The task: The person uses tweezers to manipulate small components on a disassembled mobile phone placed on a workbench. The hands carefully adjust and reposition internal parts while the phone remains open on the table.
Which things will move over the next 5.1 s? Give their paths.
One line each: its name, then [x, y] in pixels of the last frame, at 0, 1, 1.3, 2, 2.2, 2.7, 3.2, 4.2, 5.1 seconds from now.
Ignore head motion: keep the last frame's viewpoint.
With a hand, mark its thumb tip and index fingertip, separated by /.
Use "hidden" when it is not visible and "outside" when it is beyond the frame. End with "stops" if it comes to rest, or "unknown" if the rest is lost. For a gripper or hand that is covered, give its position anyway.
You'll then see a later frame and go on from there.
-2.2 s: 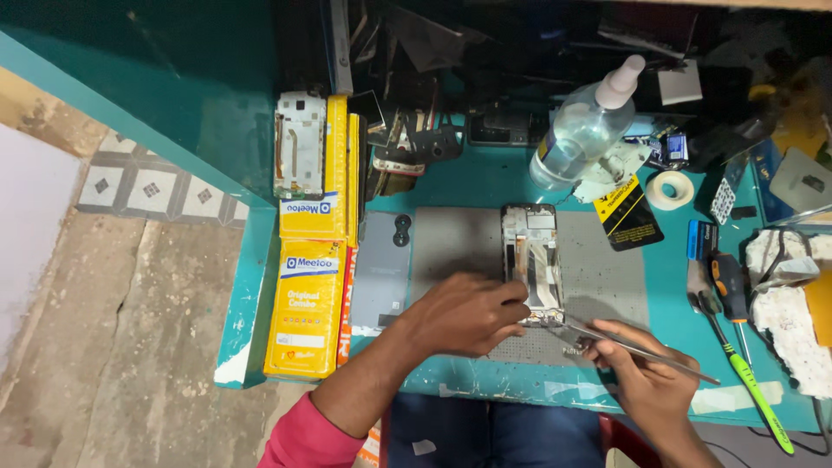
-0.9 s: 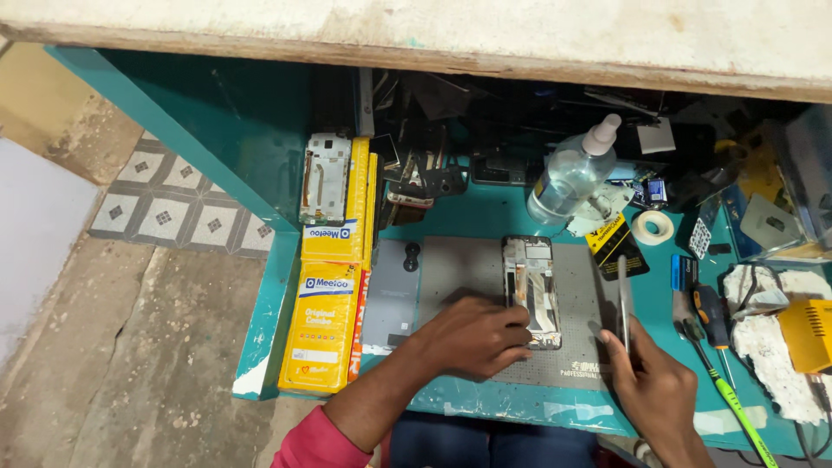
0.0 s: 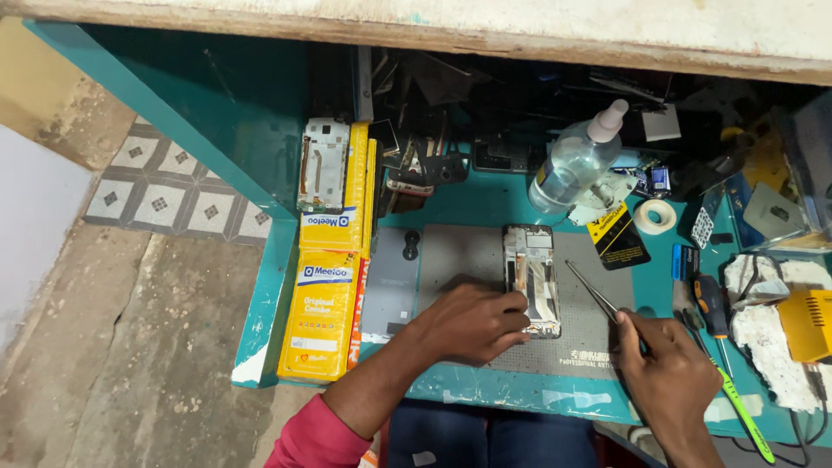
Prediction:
left hand: [524, 343]/[516, 333] [510, 330]/[518, 325] [516, 336]/[522, 326] [515, 348]/[519, 338] [516, 349]/[519, 341] [517, 355]/[520, 344] [519, 356]/[527, 342] [511, 346]/[519, 335] [512, 347]/[522, 339]
right hand: [623, 320]/[628, 317] [546, 365]/[552, 334] [541, 360]/[544, 328] [534, 371]/[538, 338] [536, 372]/[538, 336] [540, 374]/[542, 340] [542, 375]/[544, 341] [533, 391]/[542, 350] [529, 393]/[539, 354]

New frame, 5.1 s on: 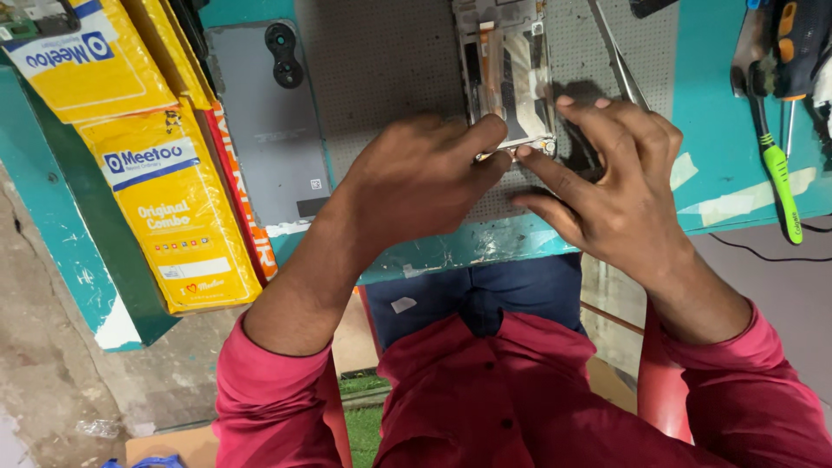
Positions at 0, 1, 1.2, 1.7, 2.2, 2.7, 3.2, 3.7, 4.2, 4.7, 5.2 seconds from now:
left hand: [485, 170]/[499, 151] [488, 172]/[503, 153] [492, 180]/[511, 153] [508, 175]/[518, 143] [507, 179]/[511, 150] [510, 183]/[516, 153] [512, 173]/[518, 143] [488, 179]/[492, 164] [490, 177]/[501, 151] [484, 182]/[471, 163] [486, 171]/[473, 158]
right hand: [515, 213]/[526, 158] [516, 213]/[532, 166] [513, 208]/[535, 164] [521, 192]/[538, 144] [516, 200]/[531, 162] [518, 204]/[533, 165] [519, 198]/[533, 162] [515, 199]/[544, 151] [507, 209]/[530, 154] stops

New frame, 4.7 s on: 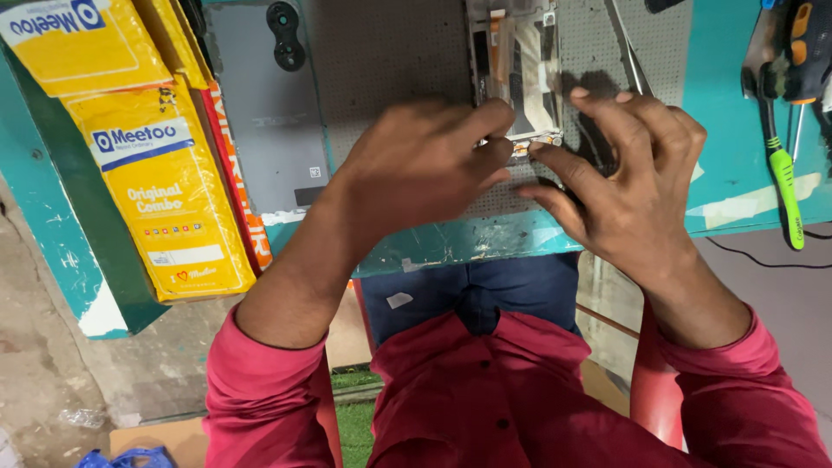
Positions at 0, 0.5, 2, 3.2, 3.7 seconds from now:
opened phone with exposed internals: [515, 58] [515, 58] [515, 58] [533, 92] [518, 106]
left hand: [496, 179]/[484, 159] [499, 168]/[486, 153] [456, 116]/[500, 70] [452, 107]/[498, 70] [467, 101]/[487, 85]
right hand: [514, 201]/[544, 154] [515, 205]/[544, 153] [517, 194]/[543, 125] [537, 207]/[571, 132] [538, 196]/[560, 128]

